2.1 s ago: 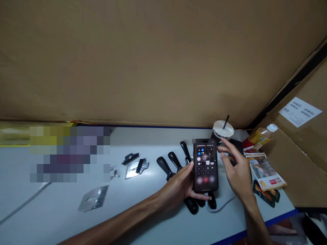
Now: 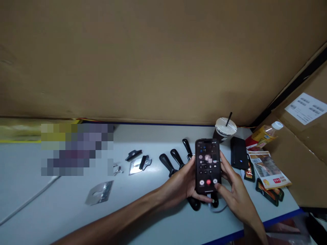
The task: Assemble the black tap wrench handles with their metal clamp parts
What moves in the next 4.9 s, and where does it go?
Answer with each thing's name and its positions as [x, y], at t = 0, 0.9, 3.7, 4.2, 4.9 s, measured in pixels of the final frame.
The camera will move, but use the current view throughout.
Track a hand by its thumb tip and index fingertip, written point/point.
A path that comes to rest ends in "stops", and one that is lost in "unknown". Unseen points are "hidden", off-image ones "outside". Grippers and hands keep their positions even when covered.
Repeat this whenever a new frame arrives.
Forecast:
black smartphone: [208, 167] [207, 166] hidden [204, 159] [207, 162]

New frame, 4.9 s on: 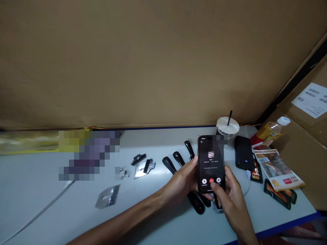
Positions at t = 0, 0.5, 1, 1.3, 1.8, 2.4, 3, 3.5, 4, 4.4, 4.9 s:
left hand: [201, 155]/[217, 166] [203, 156]/[215, 164] [202, 155]/[217, 162] [201, 155]/[218, 161] [202, 157]/[217, 159] [209, 185]/[216, 160] [208, 189]/[218, 160] [210, 188]/[217, 164] [212, 186]/[218, 161] [207, 187]/[218, 162] [209, 176]/[215, 160]
right hand: [211, 178]/[211, 174] [211, 176]/[212, 175] [212, 182]/[211, 171] [213, 186]/[211, 168] [211, 182]/[210, 170] [214, 181]/[211, 172] [215, 181]/[210, 171] [215, 181]/[210, 171] [214, 180]/[211, 172] [217, 183]/[210, 173] [215, 190]/[211, 168]

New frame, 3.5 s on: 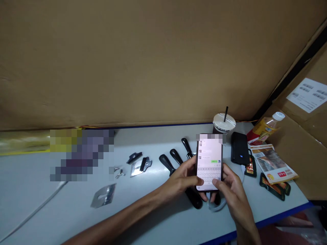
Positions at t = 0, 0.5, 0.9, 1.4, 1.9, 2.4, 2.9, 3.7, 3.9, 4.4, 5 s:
black smartphone: [209, 163] [210, 164] [210, 164] [208, 163] [208, 163] [208, 163] [208, 163] [237, 163] [244, 152] [243, 144] [244, 147]
left hand: [206, 183]/[213, 159] [208, 181]/[214, 157] [204, 182]/[214, 157] [205, 172]/[212, 156] [201, 176]/[211, 153] [203, 167]/[211, 156] [203, 160]/[211, 157] [209, 188]/[225, 176] [186, 205]/[201, 195] [148, 195]/[157, 199] [90, 149]/[77, 173]
right hand: [211, 176]/[207, 167] [210, 175]/[207, 167] [213, 178]/[207, 169] [211, 185]/[207, 164] [211, 187]/[207, 167] [211, 185]/[207, 166] [211, 185]/[207, 166] [228, 175]/[243, 168] [238, 162]/[253, 162] [238, 152]/[250, 154] [216, 174]/[229, 193]

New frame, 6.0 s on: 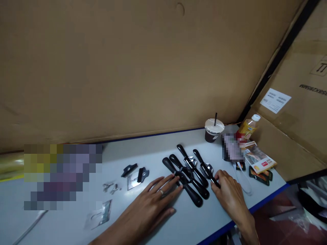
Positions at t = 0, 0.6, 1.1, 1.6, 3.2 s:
black two-handled tool with metal blade and clamp: [207, 170] [216, 168] [183, 183] [177, 189] [177, 188]
black two-handled tool body with empty slot: [181, 180] [191, 173] [189, 172] stops
left hand: [173, 207]/[184, 189] [187, 205]/[192, 181] [164, 179]/[164, 184] [178, 186]/[175, 185] [167, 188]/[169, 181]
right hand: [216, 182]/[215, 180] [221, 177]/[221, 178] [189, 196]/[192, 198] [185, 197]/[184, 196] [181, 198]/[184, 203]

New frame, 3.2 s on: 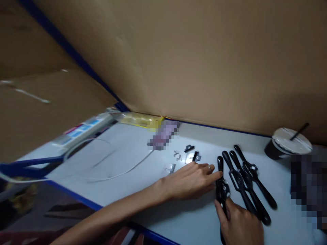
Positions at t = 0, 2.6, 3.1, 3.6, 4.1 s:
left hand: [214, 184]/[217, 179] [222, 194]/[219, 194] [220, 194]/[223, 196] [217, 185]/[215, 189] [219, 185]/[216, 191]
right hand: [222, 203]/[223, 212] [224, 202]/[225, 204] [224, 200]/[225, 212] [225, 202]/[224, 209] [224, 203]/[224, 209]

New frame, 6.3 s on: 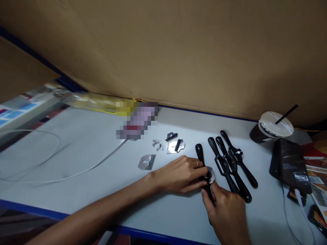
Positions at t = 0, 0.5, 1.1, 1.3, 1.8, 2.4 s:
left hand: [205, 182]/[200, 180] [204, 172]/[200, 175] [203, 174]/[199, 179] [205, 180]/[200, 180] [203, 177]/[198, 180] [204, 177]/[199, 181]

